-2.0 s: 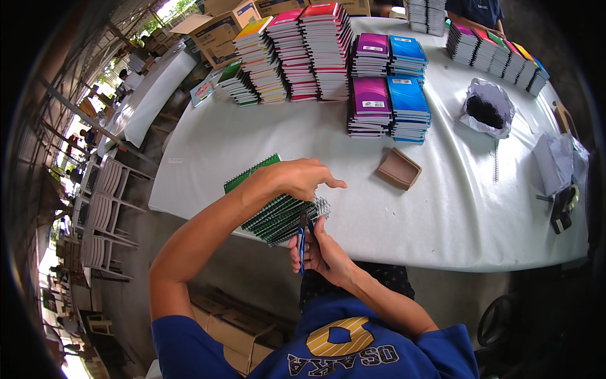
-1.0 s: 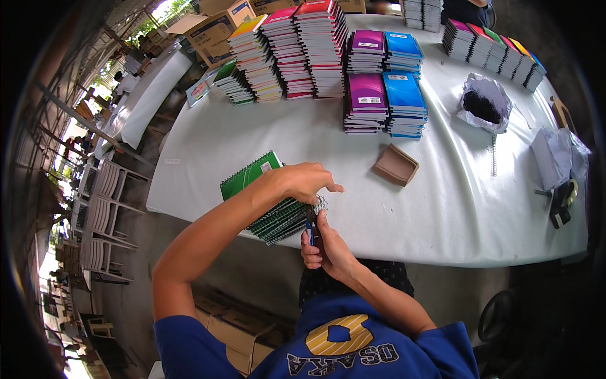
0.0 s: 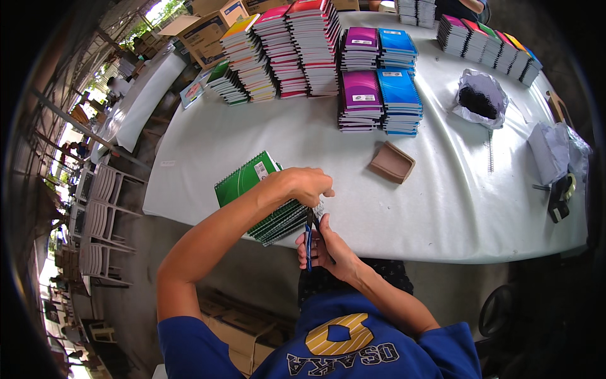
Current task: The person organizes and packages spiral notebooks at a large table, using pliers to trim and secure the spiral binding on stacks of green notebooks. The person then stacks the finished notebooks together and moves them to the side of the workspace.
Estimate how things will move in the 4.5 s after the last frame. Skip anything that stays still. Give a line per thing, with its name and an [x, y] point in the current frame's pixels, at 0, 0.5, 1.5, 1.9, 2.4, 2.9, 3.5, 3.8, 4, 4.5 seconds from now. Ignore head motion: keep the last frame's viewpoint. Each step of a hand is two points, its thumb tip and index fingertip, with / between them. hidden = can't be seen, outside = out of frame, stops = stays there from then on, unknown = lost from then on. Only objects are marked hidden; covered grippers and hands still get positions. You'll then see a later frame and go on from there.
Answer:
left hand: [304, 197]/[330, 192] [308, 201]/[328, 194] [310, 201]/[326, 197] [312, 201]/[332, 195] [313, 206]/[323, 205] [315, 211]/[325, 203] [315, 206]/[324, 199] stops
right hand: [325, 213]/[301, 244] [325, 211]/[303, 242] [326, 216]/[306, 246] [329, 214]/[306, 242] [327, 221]/[304, 251] [327, 225]/[306, 256] [325, 217]/[310, 247] [325, 221]/[304, 253] [326, 220]/[305, 251] [325, 217]/[311, 248]

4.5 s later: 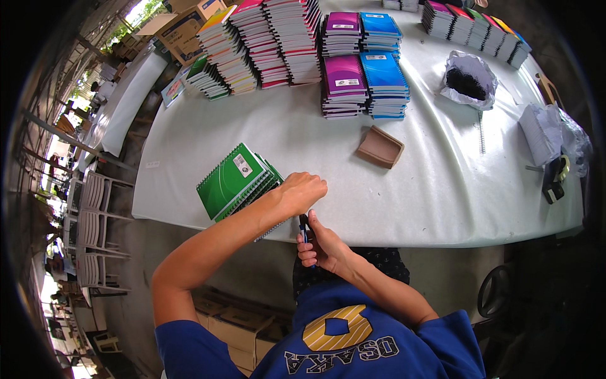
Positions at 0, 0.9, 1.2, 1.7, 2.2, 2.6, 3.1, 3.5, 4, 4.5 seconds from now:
stack of green spiral notebooks: [241, 188] [241, 188] [241, 188] [241, 188] [241, 188] [241, 188] [241, 188] [249, 191] [254, 180] [239, 182]
blue-handled pliers: [306, 232] [392, 185] [392, 185] [392, 185] [392, 185] [392, 185] [392, 185] [392, 185] [368, 191] [345, 173]
bunch of black spiral wire clippings: hidden [321, 196] [307, 199] [360, 173] hidden hidden hidden hidden hidden hidden
left hand: [306, 196]/[310, 192] [321, 182]/[323, 161] [281, 179]/[289, 141] [204, 233]/[193, 213] [231, 259]/[224, 244] [241, 257]/[216, 246] [281, 242]/[234, 231] [285, 229]/[238, 221] [269, 222]/[231, 210] [230, 203]/[195, 188]
right hand: [313, 208]/[301, 240] [338, 222]/[341, 170] [304, 215]/[304, 196] [353, 169]/[364, 168] [463, 77]/[471, 66] [384, 200]/[372, 199] [480, 82]/[478, 68] [416, 195]/[409, 168] [382, 206]/[373, 188] [357, 179]/[341, 158]

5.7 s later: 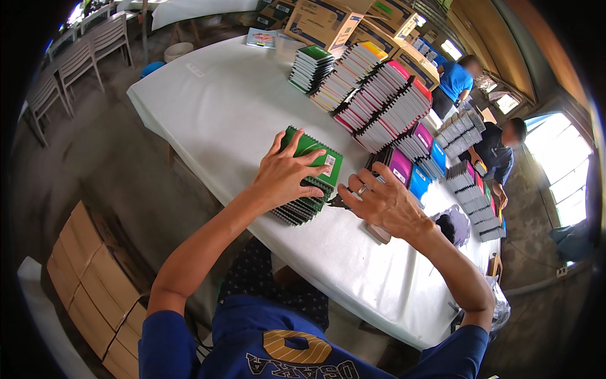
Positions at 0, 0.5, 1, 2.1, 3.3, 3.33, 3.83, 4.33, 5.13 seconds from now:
blue-handled pliers: [341, 202] [337, 199] [337, 202] [326, 205] [326, 213] [326, 215] [325, 214] [319, 216] [317, 221]
left hand: [321, 195]/[326, 170] [317, 198]/[324, 169] [315, 200]/[327, 170] [305, 201]/[328, 166] [304, 211]/[332, 168] [303, 211]/[332, 168] [305, 212]/[334, 172] [301, 220]/[330, 176] [300, 221]/[330, 178]
right hand: [362, 197]/[354, 186] [358, 198]/[349, 187] [358, 203]/[353, 193] [345, 214]/[346, 213] [343, 222]/[339, 213] [343, 226]/[341, 217] [344, 221]/[336, 209] [340, 217]/[328, 207] [335, 221]/[331, 214]

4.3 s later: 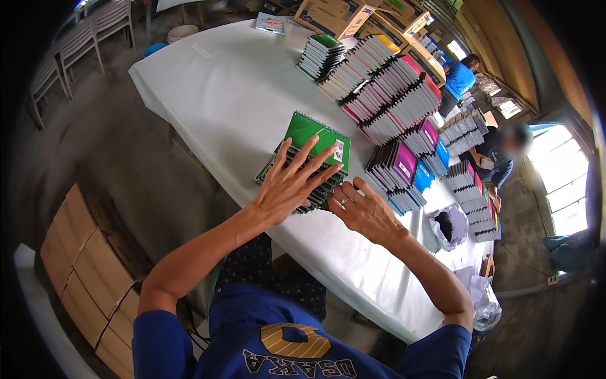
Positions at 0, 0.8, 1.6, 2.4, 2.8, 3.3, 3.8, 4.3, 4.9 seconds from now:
blue-handled pliers: [328, 206] [324, 211] [315, 214] hidden hidden hidden [306, 216] [345, 236] [352, 246]
right hand: [348, 207]/[337, 197] [343, 212]/[339, 204] [336, 219]/[327, 212] [332, 215]/[326, 209] [331, 217]/[328, 212] [326, 216]/[321, 209] [320, 225]/[322, 217] [343, 246]/[351, 228] [368, 117]/[363, 110]

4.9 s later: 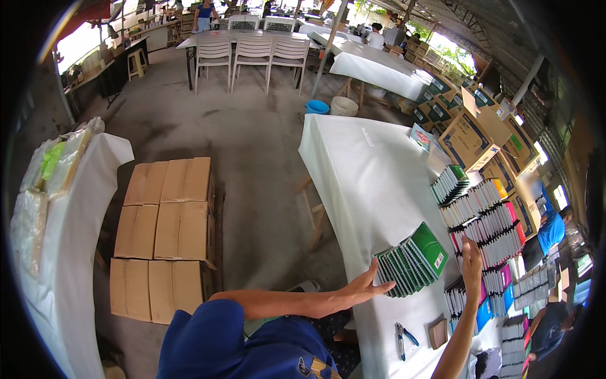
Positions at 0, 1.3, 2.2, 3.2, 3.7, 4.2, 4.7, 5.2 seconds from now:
stack of green spiral notebooks: [413, 262] [402, 277] [382, 261] [474, 154] [473, 169] [481, 156] [472, 182] [482, 168]
left hand: [393, 286]/[382, 257] [415, 265]/[392, 268] [385, 245]/[379, 254] [477, 139]/[475, 153] [475, 157]/[468, 173] [457, 153]/[453, 168] [449, 183]/[444, 200] [481, 156]/[477, 161]
right hand: [466, 244]/[464, 238] [411, 263]/[393, 281] [408, 272]/[380, 269] [487, 173]/[471, 170] [488, 181]/[481, 195] [472, 163]/[482, 166] [476, 173]/[486, 174] [474, 173]/[484, 172]

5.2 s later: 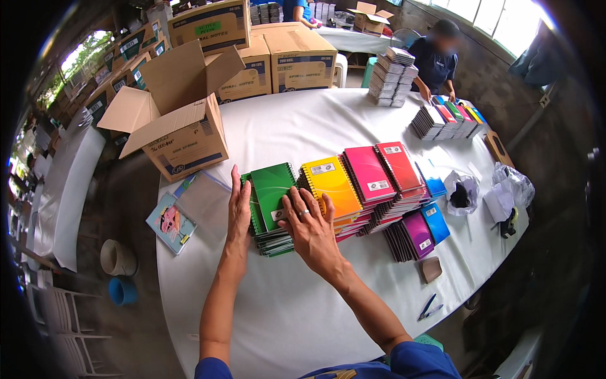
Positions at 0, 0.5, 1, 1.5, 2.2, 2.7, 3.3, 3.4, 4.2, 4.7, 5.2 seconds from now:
blue-handled pliers: [430, 308] [430, 308] [430, 308] [430, 308] [430, 308] [425, 309] [424, 308] [433, 300] [463, 267] [481, 247] [481, 251]
left hand: [242, 178]/[237, 167] [233, 185]/[224, 167] outside/[459, 369] outside outside/[489, 377] [370, 327]/[369, 312] [369, 329]/[367, 315] [369, 330]/[368, 315] [427, 313]/[436, 298] [463, 259]/[467, 242] [465, 249]/[471, 235]
right hand: [282, 223]/[284, 198] [336, 294]/[335, 281] [389, 317]/[398, 306] [387, 315]/[396, 304] [381, 315]/[390, 304] [413, 323]/[415, 310] [415, 315]/[416, 301] [427, 308]/[429, 294] [459, 272]/[465, 263] [479, 251]/[484, 243] [492, 229]/[498, 215]

